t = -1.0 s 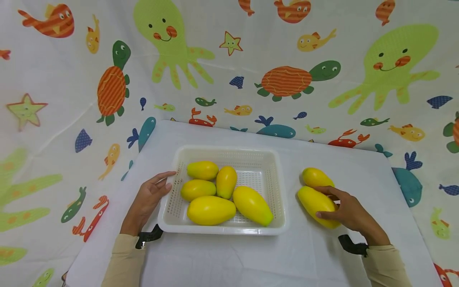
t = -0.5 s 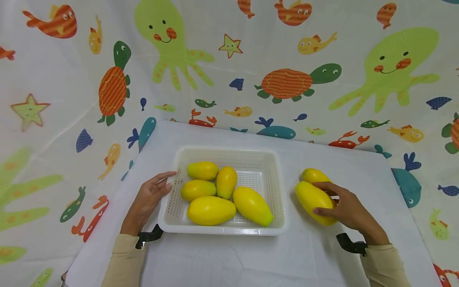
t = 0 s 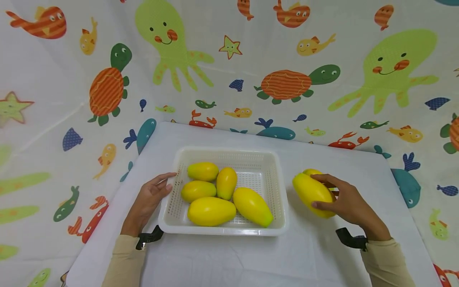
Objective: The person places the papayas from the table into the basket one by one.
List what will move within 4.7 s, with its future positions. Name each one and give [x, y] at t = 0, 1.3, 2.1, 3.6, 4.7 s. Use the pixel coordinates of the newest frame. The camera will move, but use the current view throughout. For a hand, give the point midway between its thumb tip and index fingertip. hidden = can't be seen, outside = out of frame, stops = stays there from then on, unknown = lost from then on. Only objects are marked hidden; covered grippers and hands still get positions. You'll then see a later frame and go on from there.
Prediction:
large yellow papaya: [314, 195] [282, 177] [261, 177] [251, 182] [251, 184]
right hand: [308, 190] [276, 175] [254, 174] [241, 179] [245, 184]

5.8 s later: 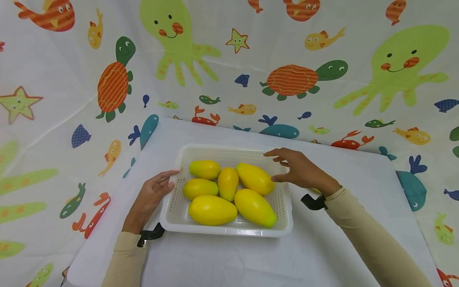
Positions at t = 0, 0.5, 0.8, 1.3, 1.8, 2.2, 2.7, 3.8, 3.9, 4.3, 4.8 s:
small yellow papaya: [322, 182] [322, 182] [322, 182] [322, 182] [320, 184] [318, 177] [313, 169] [266, 170] [262, 172] [253, 179] [249, 182]
right hand: [265, 168] [293, 161] [306, 163] [313, 174] [310, 181] [310, 173] [305, 166] [256, 170] [253, 172] [243, 180] [239, 184]

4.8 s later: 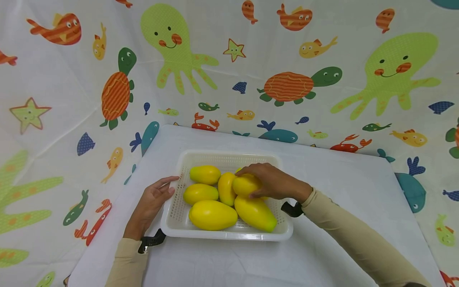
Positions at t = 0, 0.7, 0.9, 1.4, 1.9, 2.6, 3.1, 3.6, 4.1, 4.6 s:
large yellow papaya: [255, 183] [255, 183] [255, 183] [255, 183] [258, 184] [265, 187] [274, 189] [283, 191] [290, 193] [294, 192]
small yellow papaya: [248, 186] [247, 185] [247, 185] [247, 185] [248, 186] [257, 189] [266, 192] [275, 194] [283, 195] [288, 195]
white plastic basket: [227, 195] [227, 195] [227, 195] [227, 195] [229, 196] [237, 198] [246, 200] [256, 202] [264, 203] [269, 204]
left hand: [171, 183] [171, 183] [171, 183] [171, 183] [172, 184] [180, 185] [190, 185] [200, 185] [207, 185] [212, 185]
right hand: [239, 188] [255, 177] [266, 175] [273, 183] [274, 185] [283, 188] [293, 191] [302, 194] [311, 194] [315, 194]

